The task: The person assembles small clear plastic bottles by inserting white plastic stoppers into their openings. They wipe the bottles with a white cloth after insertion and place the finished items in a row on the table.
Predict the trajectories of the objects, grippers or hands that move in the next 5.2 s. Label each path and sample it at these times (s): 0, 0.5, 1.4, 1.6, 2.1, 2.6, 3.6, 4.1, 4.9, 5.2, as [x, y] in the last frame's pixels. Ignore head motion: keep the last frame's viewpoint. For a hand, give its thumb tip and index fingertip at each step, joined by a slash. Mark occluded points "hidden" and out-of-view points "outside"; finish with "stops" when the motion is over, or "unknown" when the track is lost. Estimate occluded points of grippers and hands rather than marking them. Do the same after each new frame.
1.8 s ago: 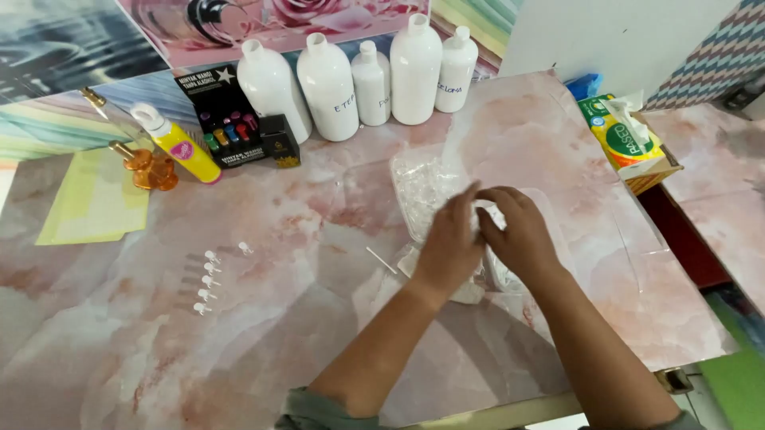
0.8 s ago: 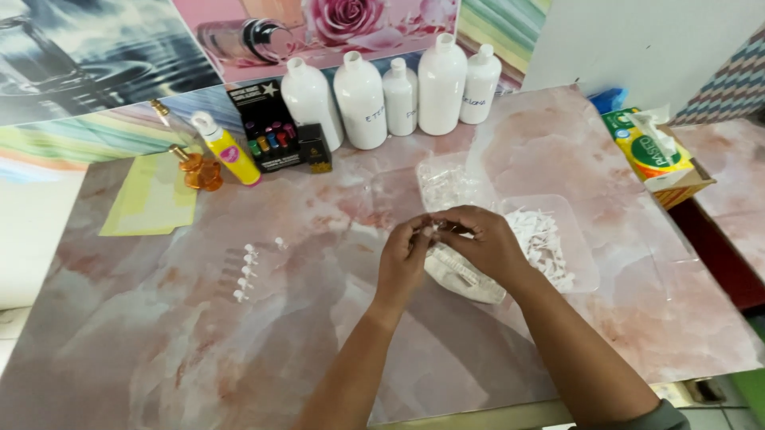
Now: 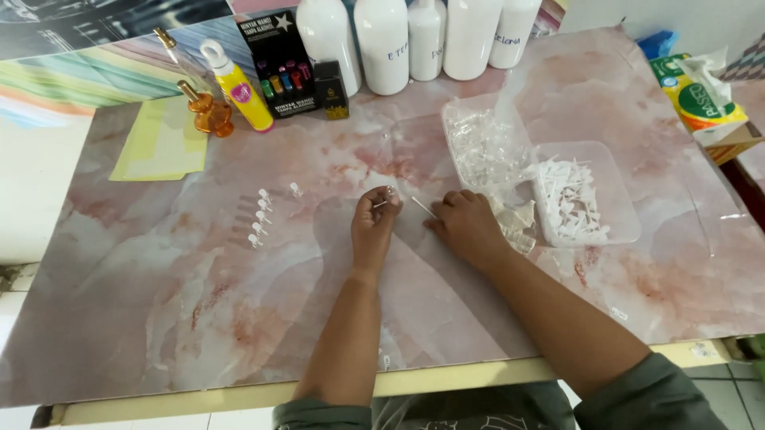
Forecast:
small clear plastic vial: [391, 196] [402, 199] [422, 208] [423, 204] [424, 208] stops
white cotton swab: [424, 208] [434, 198] [438, 203] stops
left hand: [395, 196]/[388, 190] [413, 201]/[405, 188] [428, 216]/[423, 201] [426, 218]/[419, 197] [426, 215]/[424, 200] [425, 211]/[420, 197] [417, 211]/[423, 205] [432, 214]/[424, 199] [440, 219]/[430, 204] [440, 222]/[429, 204]
right hand: [430, 221]/[435, 210] [442, 205]/[440, 197] [441, 203]/[437, 198] [442, 200]/[440, 195] [447, 192]/[444, 196] stops

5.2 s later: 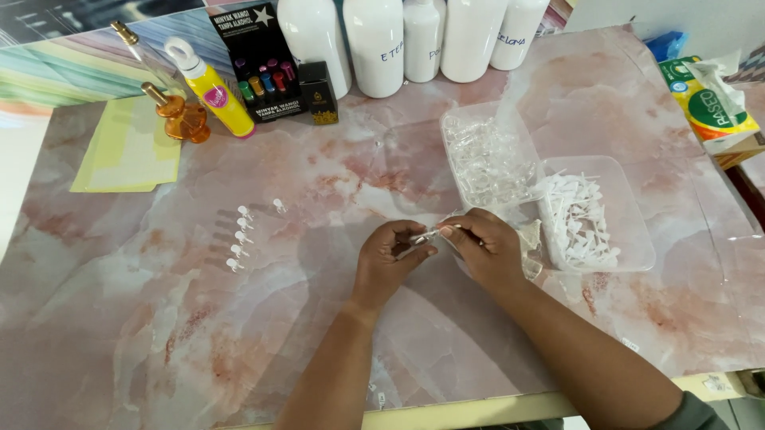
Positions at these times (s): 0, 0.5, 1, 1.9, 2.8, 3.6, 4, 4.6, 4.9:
left hand: [438, 249]/[425, 228] [441, 253]/[430, 231] [438, 251]/[431, 229] [430, 246]/[421, 227] [423, 244]/[417, 221] [428, 246]/[424, 226] [428, 250]/[424, 227] [424, 250]/[415, 218] [435, 260]/[428, 228]
right hand: [445, 225]/[441, 229] [445, 226]/[443, 225] [444, 229]/[441, 229] [444, 223]/[442, 223] [446, 222]/[443, 223] [448, 223]/[445, 221] [452, 224]/[446, 222] [459, 215]/[449, 223] [456, 217]/[454, 229]

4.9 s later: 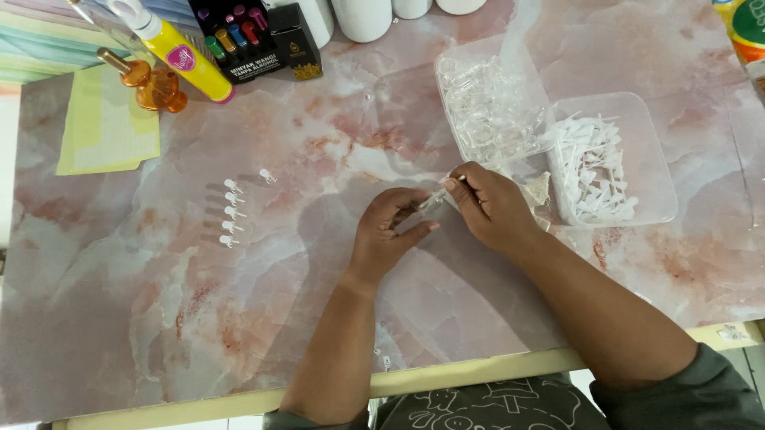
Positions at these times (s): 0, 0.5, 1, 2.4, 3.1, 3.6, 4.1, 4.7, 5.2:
small clear plastic vial: [428, 202] [424, 200] [421, 200] [412, 193] [420, 195] [422, 197] [415, 199] [422, 202] [417, 199]
white cotton swab: [442, 191] [437, 194] [437, 194] [442, 182] [438, 191] [439, 192] [445, 185] [454, 183] [460, 175]
left hand: [434, 222]/[425, 188] [427, 213]/[424, 190] [427, 210]/[419, 179] [410, 199]/[409, 180] [425, 208]/[416, 189] [427, 210]/[419, 192] [426, 208]/[416, 190] stops
right hand: [454, 176]/[452, 188] [452, 179]/[441, 193] [443, 182]/[438, 181] [458, 169]/[447, 182] [449, 185]/[443, 180] [446, 188]/[444, 184] [457, 169]/[451, 180] [469, 170]/[457, 184] [474, 155]/[462, 169]

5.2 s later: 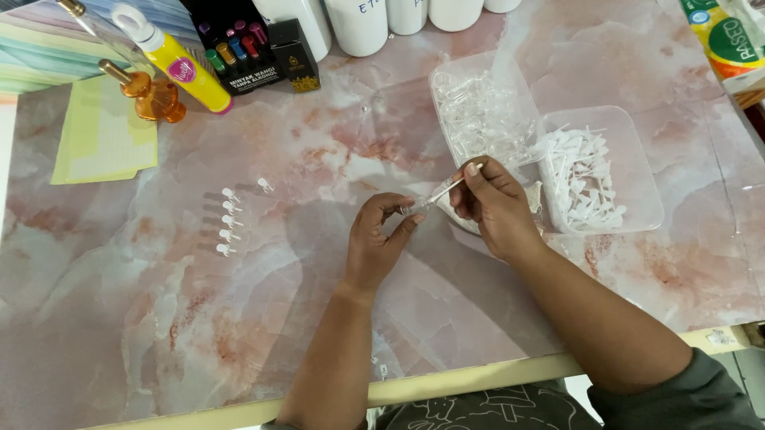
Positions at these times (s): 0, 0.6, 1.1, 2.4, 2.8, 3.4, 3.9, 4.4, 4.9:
right hand: [469, 165]/[458, 178] [473, 172]/[461, 182] [468, 174]/[455, 186] [471, 173]/[458, 184] [471, 176]/[459, 184] [461, 182]/[448, 186] stops

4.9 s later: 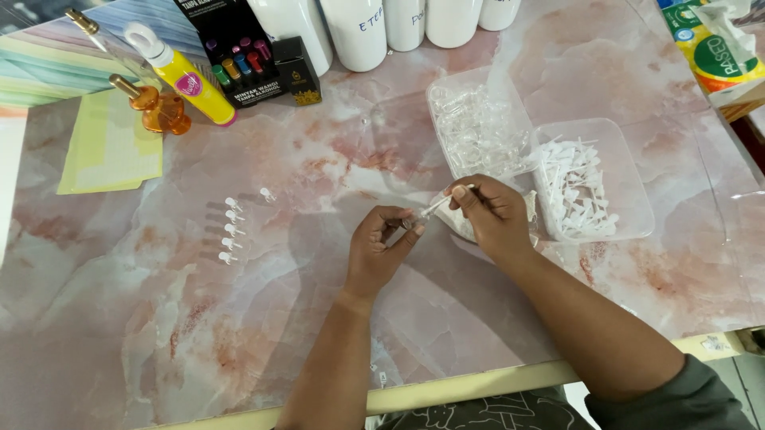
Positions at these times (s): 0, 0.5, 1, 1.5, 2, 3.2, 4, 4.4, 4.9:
small clear plastic vial: [415, 219] [402, 210] [371, 202] [379, 199] [387, 203] [415, 223] [412, 221] [419, 213] [410, 219]
white plastic stopper: hidden hidden [367, 210] [369, 203] [381, 216] hidden hidden hidden [415, 220]
white cotton swab: [448, 198] [462, 188] [415, 213] [402, 215] stops
white cloth: [459, 220] [459, 220] [459, 220] [459, 220] [471, 223] [436, 231] [440, 231] [461, 228] [471, 264]
left hand: [424, 227]/[412, 214] [407, 219]/[391, 205] [382, 210]/[377, 187] [387, 206]/[374, 191] [393, 210]/[383, 195] [419, 224]/[416, 199] [416, 224]/[418, 196] [430, 229]/[414, 198] [417, 228]/[388, 189]
right hand: [458, 186]/[450, 197] [478, 174]/[466, 182] [431, 210]/[425, 200] [433, 226]/[426, 212] [460, 236]/[478, 229] [429, 216]/[422, 203] [438, 216]/[426, 206] [440, 211]/[440, 207] [436, 227]/[434, 222]

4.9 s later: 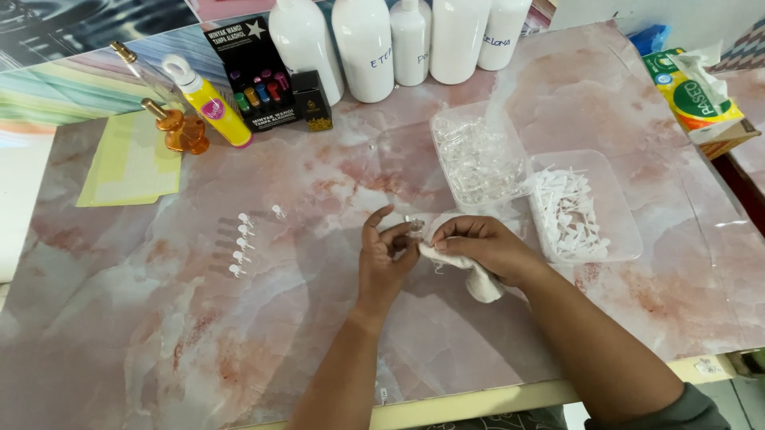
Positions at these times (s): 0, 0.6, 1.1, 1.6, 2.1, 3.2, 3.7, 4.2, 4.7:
small clear plastic vial: [412, 236] [418, 239] [433, 248] [432, 249] [422, 255] [426, 261] [423, 254] [414, 234] [415, 234]
white cloth: [469, 270] [449, 242] [468, 260] [466, 262] [467, 278] [471, 276] [473, 259] [443, 241] [446, 243]
left hand: [419, 245]/[392, 208] [424, 242]/[393, 209] [431, 252]/[411, 212] [433, 255]/[418, 216] [435, 253]/[428, 239] [433, 253]/[429, 248] [439, 251]/[428, 239] [433, 245]/[415, 231] [420, 242]/[413, 217]
right hand: [437, 245]/[434, 240] [436, 241]/[434, 232] [446, 228]/[432, 232] [441, 224]/[433, 228] [432, 232]/[427, 248] [428, 243]/[424, 248] [439, 228]/[438, 229] [432, 231]/[426, 220] [429, 234]/[430, 232]

